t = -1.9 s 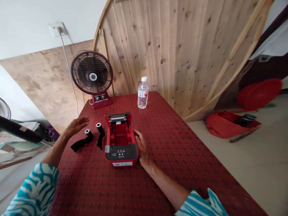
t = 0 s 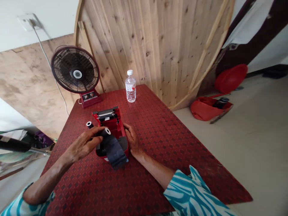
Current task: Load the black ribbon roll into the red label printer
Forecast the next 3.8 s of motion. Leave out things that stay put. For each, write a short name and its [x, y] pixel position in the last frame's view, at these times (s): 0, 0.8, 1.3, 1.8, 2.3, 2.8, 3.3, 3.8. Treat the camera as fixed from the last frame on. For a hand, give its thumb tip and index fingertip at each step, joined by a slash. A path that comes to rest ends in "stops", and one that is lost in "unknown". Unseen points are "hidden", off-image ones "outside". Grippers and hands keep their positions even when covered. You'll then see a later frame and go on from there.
red label printer with black lid: [112, 133] [111, 138] [111, 137] [111, 136] [110, 140] [112, 139] stops
black ribbon roll with white core: [103, 134] [110, 134] [112, 136] [112, 134] [109, 136] hidden hidden hidden
left hand: [102, 137]/[108, 129] [111, 134]/[115, 132] [110, 139]/[112, 141] [111, 152]/[113, 152] [110, 155]/[114, 151] [100, 149]/[101, 138] [94, 142]/[95, 134] [99, 143]/[100, 132]
right hand: [126, 129]/[122, 124] [126, 130]/[122, 124] [126, 130]/[122, 124] [126, 130]/[122, 125] [122, 110]/[115, 117] [123, 130]/[121, 122] [127, 129]/[123, 124] [126, 130]/[122, 125]

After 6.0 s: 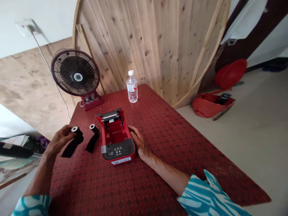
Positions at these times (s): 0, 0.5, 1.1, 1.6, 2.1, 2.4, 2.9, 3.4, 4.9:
black ribbon roll with white core: [77, 134] [85, 136] stops
black ribbon roll with white core: [94, 130] [94, 130] [90, 139] [116, 137] [116, 135] [116, 136] [118, 136] [118, 136] hidden
left hand: [79, 133]/[76, 129] [90, 130]/[91, 124] [89, 139]/[91, 127] [118, 137]/[119, 131] [115, 136]/[123, 138] [116, 138]/[122, 134] [116, 146]/[118, 139] [119, 153]/[123, 152] [46, 91]/[49, 83]

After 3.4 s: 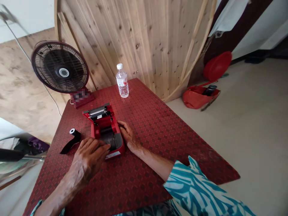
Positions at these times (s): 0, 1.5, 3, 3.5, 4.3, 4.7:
left hand: [106, 148]/[111, 147] [18, 89]/[23, 80] [93, 136]/[89, 125] [105, 157]/[98, 140] [99, 157]/[98, 138] [81, 142]/[86, 134]
right hand: [121, 127]/[116, 122] [117, 128]/[113, 121] [115, 124]/[110, 119] [115, 125]/[111, 121] [117, 130]/[114, 119] [120, 126]/[117, 119]

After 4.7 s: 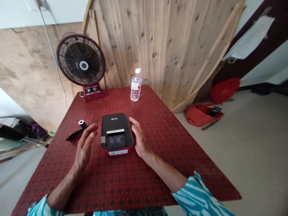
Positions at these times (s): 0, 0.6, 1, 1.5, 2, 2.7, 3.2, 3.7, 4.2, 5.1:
black ribbon roll with white core: [83, 125] [83, 125] [83, 125] [83, 125] [83, 125] [83, 125] [83, 125] [81, 127] [82, 133] [100, 130]
black ribbon roll with white core: hidden hidden [115, 130] [116, 129] [116, 127] [89, 113] [93, 120] stops
left hand: [93, 134]/[97, 127] [104, 136]/[102, 125] [104, 137]/[103, 124] [118, 130]/[121, 131] [115, 131]/[120, 126] [89, 117]/[89, 112] [81, 118]/[82, 114] [83, 128]/[80, 126] [83, 135]/[87, 132] unknown

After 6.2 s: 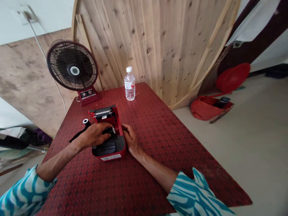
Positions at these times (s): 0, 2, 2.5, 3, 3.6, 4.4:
left hand: [108, 134]/[114, 128] [105, 155]/[110, 151] [98, 154]/[101, 142] [89, 143]/[95, 138] [94, 141]/[96, 131] [96, 142]/[97, 131]
right hand: [124, 131]/[120, 125] [118, 105]/[112, 110] [120, 129]/[119, 121] [122, 129]/[119, 121] [126, 130]/[121, 125] [126, 131]/[121, 126]

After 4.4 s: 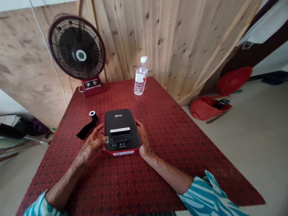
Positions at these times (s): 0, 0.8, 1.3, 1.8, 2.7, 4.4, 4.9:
red label printer with black lid: [121, 132] [119, 130] [118, 131] [122, 131] [121, 131] hidden [119, 126]
black ribbon roll with white core: hidden [121, 128] [117, 127] [104, 121] hidden [80, 120] [80, 120]
black ribbon roll with white core: [94, 116] [94, 116] [94, 116] [94, 116] [94, 116] [102, 142] [115, 126]
left hand: [106, 136]/[105, 125] [107, 130]/[107, 125] [120, 127]/[124, 127] [105, 127]/[110, 113] unknown

